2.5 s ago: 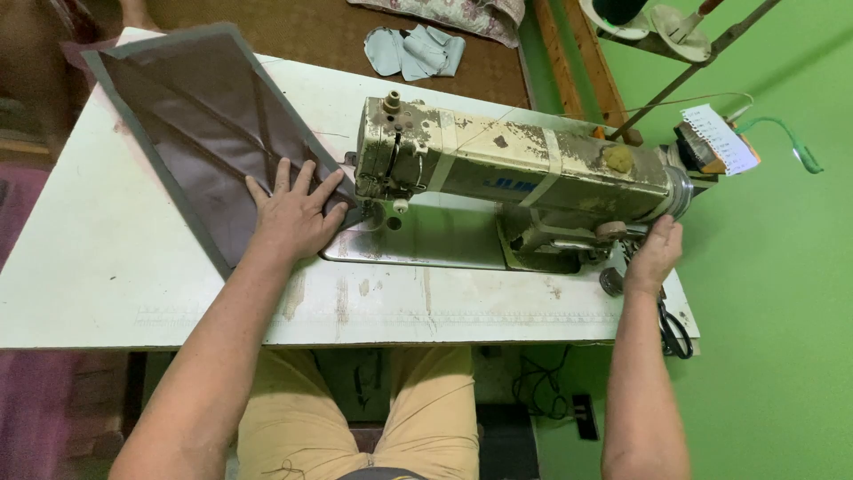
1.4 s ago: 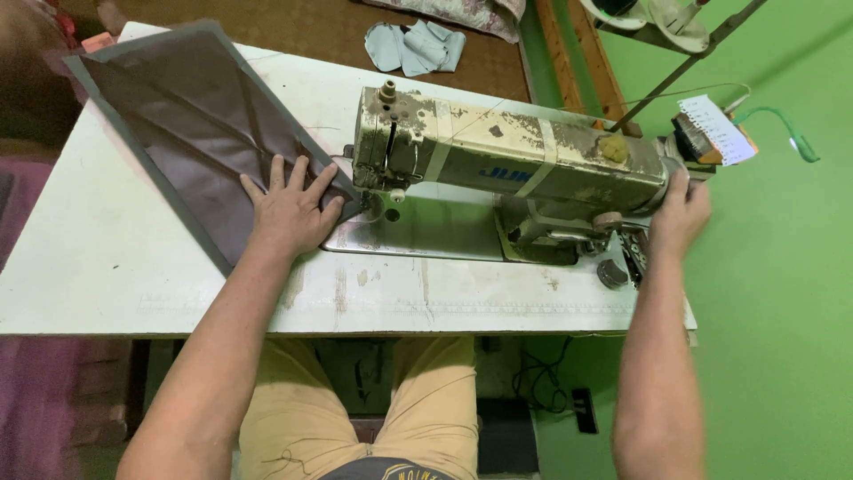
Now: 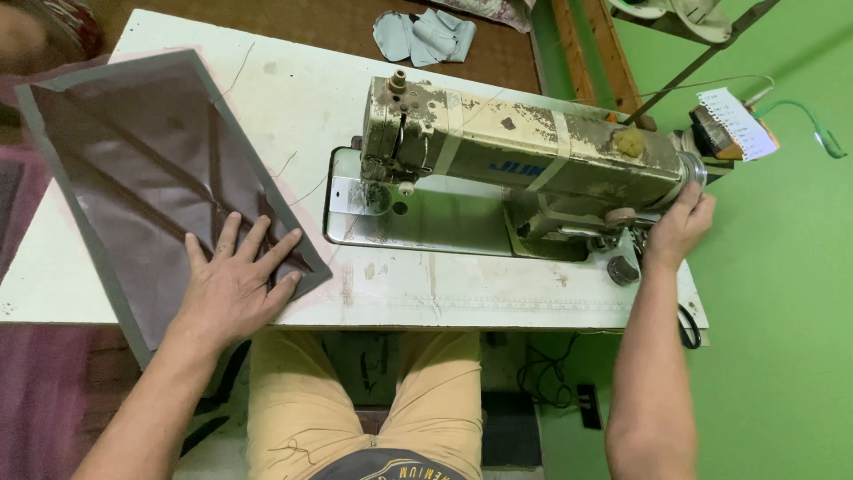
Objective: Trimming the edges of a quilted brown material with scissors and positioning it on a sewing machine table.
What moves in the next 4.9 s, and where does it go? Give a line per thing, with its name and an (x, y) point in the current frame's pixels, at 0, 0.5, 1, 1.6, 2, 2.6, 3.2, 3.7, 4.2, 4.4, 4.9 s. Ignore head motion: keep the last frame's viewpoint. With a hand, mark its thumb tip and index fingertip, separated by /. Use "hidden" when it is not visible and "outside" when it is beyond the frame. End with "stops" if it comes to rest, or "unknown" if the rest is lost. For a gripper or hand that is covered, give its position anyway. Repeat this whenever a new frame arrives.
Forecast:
brown quilted panel with gray border: (163, 193) (194, 197) (188, 202) (187, 204) (174, 208) (195, 228) (241, 280) (257, 286) (255, 285) (225, 253) (91, 253)
black scissors: (688, 324) (661, 276) (661, 298) (528, 363) (374, 352) (512, 340) (689, 311) (686, 306) (683, 302) (681, 303) (675, 307)
left hand: (298, 273)/(296, 232) (298, 299)/(315, 275) (299, 315)/(304, 293) (294, 312)/(296, 300) (297, 318)/(286, 296) (332, 348)/(332, 311) (265, 252)/(242, 211) (261, 251)/(238, 199) (256, 238)/(237, 191) (223, 208)/(190, 165) (99, 227)/(1, 216)
right hand: (697, 186)/(682, 201) (659, 285)/(675, 281) (666, 334)/(677, 320) (534, 403)/(534, 403) (394, 378)/(397, 387) (513, 361)/(504, 354) (671, 325)/(682, 344) (669, 320)/(679, 333) (659, 316)/(669, 332) (657, 314)/(677, 317) (332, 375)/(328, 359)

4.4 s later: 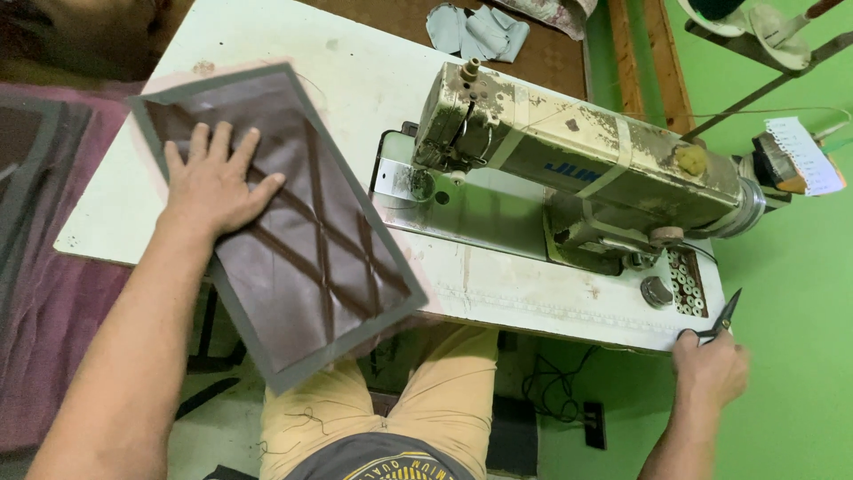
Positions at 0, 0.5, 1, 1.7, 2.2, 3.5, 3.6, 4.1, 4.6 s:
brown quilted panel with gray border: (277, 216) (154, 200) (144, 291) (316, 309) (385, 330) (386, 307) (385, 306) (385, 306) (383, 300)
left hand: (282, 173)/(255, 127) (165, 176)/(79, 153) (158, 276)/(205, 208) (385, 245)/(388, 199) (410, 230)/(406, 199) (414, 213)/(407, 185) (414, 210)/(408, 182) (411, 215)/(408, 182) (411, 207)/(408, 175)
right hand: (690, 336)/(711, 342) (371, 347)/(369, 331) (322, 249)/(319, 220) (371, 336)/(408, 354) (464, 355)/(468, 311) (423, 210)/(413, 192) (422, 209)/(413, 190) (424, 213)/(416, 191) (426, 201)/(430, 223)

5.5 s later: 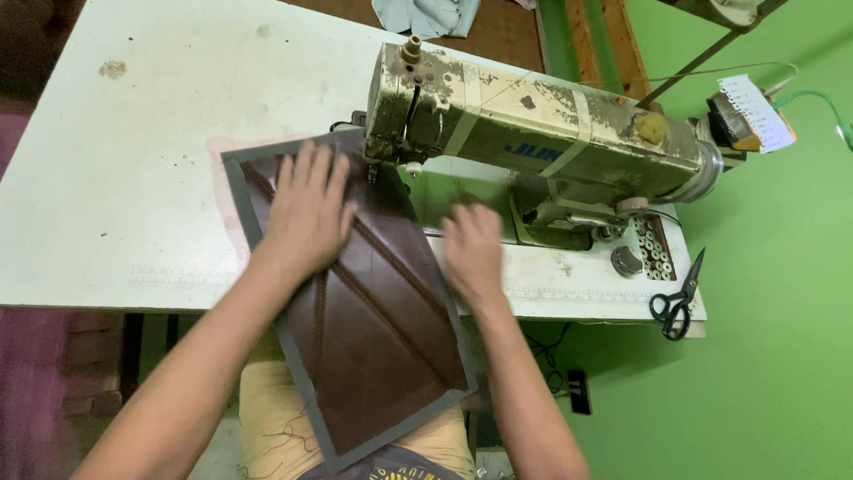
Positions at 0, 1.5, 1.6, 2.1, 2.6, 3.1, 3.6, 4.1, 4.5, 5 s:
brown quilted panel with gray border: (349, 283) (347, 286) (345, 285) (346, 290) (346, 286) (346, 284) (351, 246) (352, 220) (353, 205) (352, 194)
left hand: (354, 204)/(345, 162) (363, 323)/(338, 253) (362, 322)/(337, 252) (355, 315)/(337, 255) (353, 291)/(340, 244) (353, 285)/(339, 238) (355, 244)/(342, 197) (356, 214)/(341, 171) (356, 195)/(344, 152) (363, 272)/(347, 214)
right hand: (444, 222)/(452, 208) (388, 228)/(381, 204) (380, 211)/(370, 193) (384, 325)/(369, 298) (405, 294)/(406, 261) (404, 289)/(407, 256) (405, 250)/(407, 218) (404, 219)/(418, 233) (406, 198)/(409, 179) (405, 191)/(412, 177)

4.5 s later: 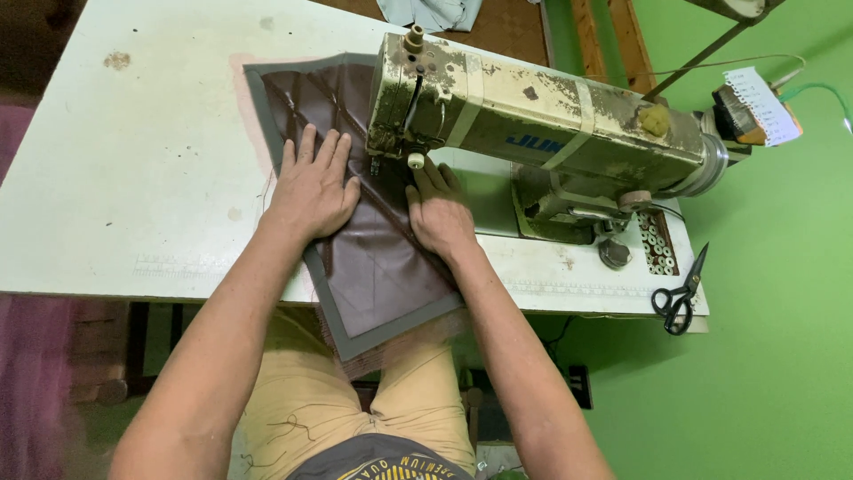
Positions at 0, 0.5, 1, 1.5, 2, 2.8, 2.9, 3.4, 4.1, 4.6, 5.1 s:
brown quilted panel with gray border: (355, 193) (353, 182) (354, 173) (354, 141) (352, 131) (353, 91) (351, 87) (350, 75) (349, 57) (345, 52) (269, 60)
left hand: (357, 184)/(345, 141) (364, 259)/(348, 202) (358, 271)/(340, 202) (356, 234)/(340, 169) (356, 248)/(351, 184) (354, 206)/(349, 144) (354, 202)/(347, 140) (355, 183)/(348, 125) (355, 170)/(347, 110) (356, 168)/(346, 108) (331, 155)/(317, 133)
right hand: (407, 187)/(410, 168) (406, 180)/(413, 167) (413, 226)/(417, 203) (421, 207)/(434, 228) (418, 187)/(425, 162) (420, 156)/(430, 172) (425, 157)/(433, 174) (435, 164)/(443, 181) (440, 161)/(443, 175) (442, 147)/(445, 170) (424, 171)/(431, 152)

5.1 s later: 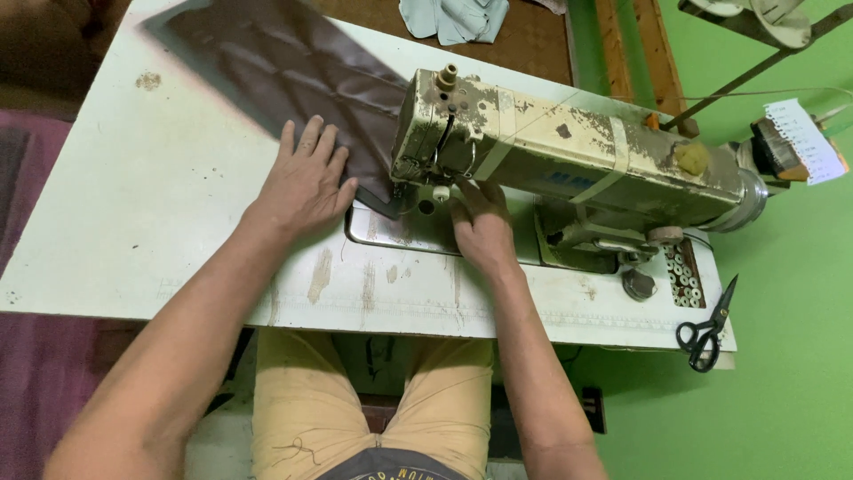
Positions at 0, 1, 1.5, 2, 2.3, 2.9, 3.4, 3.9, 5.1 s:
brown quilted panel with gray border: (300, 87) (271, 326) (260, 311) (251, 306) (254, 293) (256, 263) (255, 247) (277, 257) (275, 286)
left hand: (356, 181)/(343, 157) (366, 242)/(381, 204) (364, 234)/(383, 198) (363, 231)/(382, 194) (367, 217)/(384, 181) (369, 188)/(387, 157) (373, 172)/(386, 141) (389, 195)/(395, 162) (356, 201)/(350, 163)
right hand: (449, 200)/(456, 180) (409, 230)/(426, 244) (421, 231)/(416, 221) (423, 228)/(407, 202) (426, 213)/(414, 192) (423, 184)/(437, 193) (489, 212)/(484, 216) (750, 154)/(736, 174) (758, 202)/(736, 221)

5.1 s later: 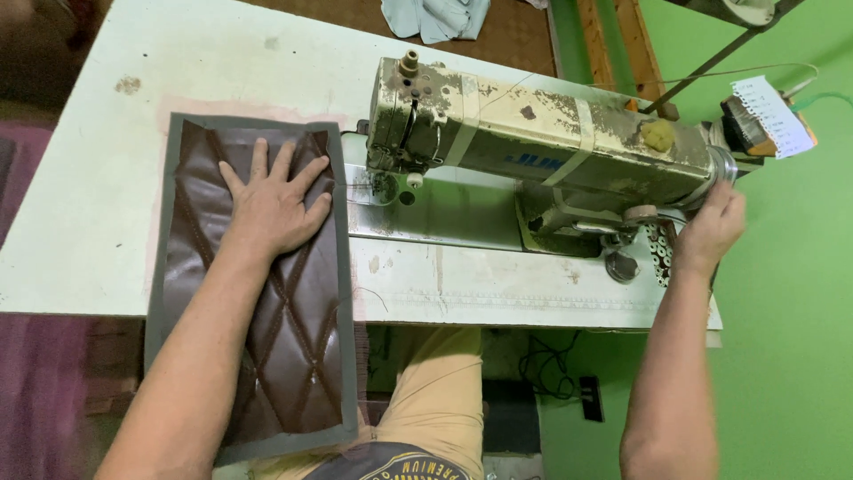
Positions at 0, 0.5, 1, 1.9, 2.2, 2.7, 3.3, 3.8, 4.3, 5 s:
brown quilted panel with gray border: (256, 280) (217, 299) (214, 297) (221, 305) (222, 306) (219, 304) (275, 243) (262, 242) (177, 213) (125, 259)
black scissors: (676, 310) (676, 310) (697, 307) (402, 365) (337, 314) (335, 296) (502, 260) (498, 262) (497, 260) (502, 269)
left hand: (332, 194)/(327, 158) (296, 209)/(289, 171) (309, 226)/(281, 197) (302, 250)/(296, 241) (301, 251)/(299, 249) (304, 252)/(299, 253) (223, 193)/(239, 171) (253, 223)/(261, 200) (173, 204)/(170, 180) (153, 246)/(101, 258)
right hand: (728, 182)/(709, 202) (735, 162)/(724, 183) (674, 315)/(689, 312) (415, 385)/(406, 359) (346, 322)/(345, 306) (335, 306)/(343, 289) (497, 287)/(516, 266) (489, 294)/(508, 268) (471, 288)/(485, 265) (402, 299)/(409, 274)

